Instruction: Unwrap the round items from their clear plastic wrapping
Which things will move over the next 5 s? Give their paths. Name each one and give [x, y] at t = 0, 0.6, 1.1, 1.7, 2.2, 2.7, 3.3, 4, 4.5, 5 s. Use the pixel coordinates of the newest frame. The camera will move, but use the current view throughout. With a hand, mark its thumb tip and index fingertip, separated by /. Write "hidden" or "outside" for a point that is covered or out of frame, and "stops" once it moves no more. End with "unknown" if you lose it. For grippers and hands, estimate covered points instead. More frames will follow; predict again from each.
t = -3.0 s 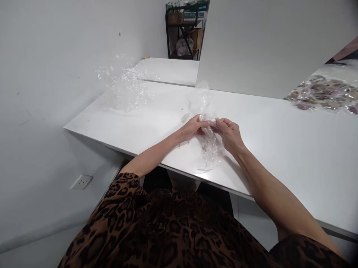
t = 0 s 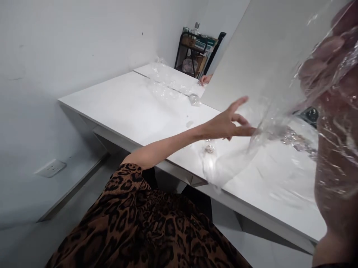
clear plastic wrap: [274, 119] [175, 81] [168, 88] stops
round beige item in sachet: hidden [211, 136] [211, 136] [217, 138] [230, 142] [243, 148] hidden hidden hidden hidden
round beige item in sachet: [210, 149] [210, 149] [215, 145] [226, 150] [246, 146] [247, 151] hidden hidden hidden hidden
clear plastic wrap: [194, 99] [194, 99] [194, 99] [194, 99] [194, 99] [194, 99] [194, 99] [194, 99] [196, 98] [201, 109]
left hand: [257, 130]/[253, 107] [179, 59]/[183, 71] [177, 99]/[173, 90] [211, 143]/[210, 135] [221, 144]/[222, 142] [229, 153]/[231, 148] [226, 148]/[226, 144] [203, 117]/[205, 116] [203, 103]/[195, 98] [201, 113]/[196, 106]

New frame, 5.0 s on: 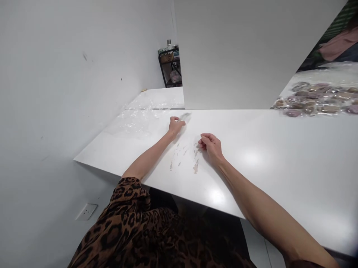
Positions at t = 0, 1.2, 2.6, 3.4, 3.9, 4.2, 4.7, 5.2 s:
clear plastic wrap: [184, 119] [202, 138] [200, 148] [191, 142] [200, 143] [204, 148] [200, 144] [207, 143]
pair of round purplish items in sachets: hidden hidden hidden [198, 145] [206, 145] [208, 151] stops
left hand: [185, 123]/[178, 119] [195, 133]/[196, 132] unknown
right hand: [200, 136]/[201, 136] [209, 133]/[216, 134] [203, 136]/[207, 135] [199, 148]/[202, 151] [208, 136]/[213, 137] [217, 129]/[228, 139] [229, 139]/[236, 135] [234, 136]/[237, 132]

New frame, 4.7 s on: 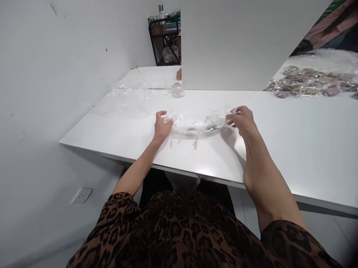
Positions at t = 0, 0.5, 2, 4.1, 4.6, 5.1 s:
clear plastic wrap: [199, 123] [205, 123] [193, 134] [161, 124] [131, 93] [117, 94]
pair of round purplish items in sachets: [201, 130] [203, 130] [201, 129] hidden [207, 133] [209, 127]
left hand: [171, 122]/[166, 113] [196, 113]/[193, 106] [195, 92]/[189, 97] [170, 138]/[168, 114] [135, 93]/[130, 99] [130, 107]/[117, 96]
right hand: [226, 118]/[233, 113] [231, 115]/[234, 110] [212, 118]/[214, 113] [173, 129]/[172, 126] [205, 126]/[210, 116] [205, 131]/[206, 122]

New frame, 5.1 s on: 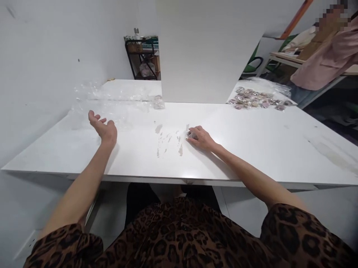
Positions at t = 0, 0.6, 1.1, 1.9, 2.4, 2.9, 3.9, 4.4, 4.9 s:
pair of round purplish items in sachets: [191, 135] [192, 133] [227, 130] hidden hidden hidden hidden hidden hidden
clear plastic wrap with round items: [158, 103] [158, 103] [158, 103] [158, 103] [158, 104] [168, 112] [188, 126] [191, 127] [190, 131]
left hand: [111, 119]/[96, 108] [155, 127]/[150, 115] [154, 127]/[150, 115] [154, 127]/[153, 117] [160, 111]/[158, 106] [167, 119]/[168, 122] [174, 110]/[177, 113] [152, 107]/[157, 110] [187, 126]/[188, 128]
right hand: [188, 139]/[187, 130] [191, 140]/[191, 131] [222, 127]/[230, 127] [208, 123]/[211, 121] [178, 135]/[177, 134] [185, 129]/[183, 128] [194, 118]/[188, 121] [190, 120]/[190, 123] [189, 120]/[192, 127]

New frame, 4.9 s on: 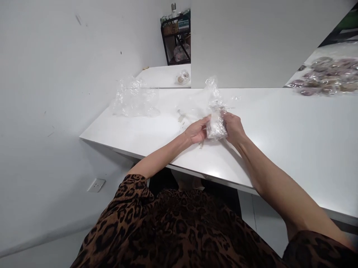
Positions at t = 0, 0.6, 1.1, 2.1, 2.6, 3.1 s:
clear plastic wrap with round items: [215, 121] [209, 113] [205, 117] [210, 113] [224, 108] [219, 99]
left hand: [213, 115]/[214, 118] [192, 106]/[197, 102] [172, 107]/[178, 107] [209, 46]/[210, 52] [200, 53]/[227, 37] [153, 56]/[165, 22]
right hand: [216, 109]/[220, 117] [226, 102]/[228, 112] unknown

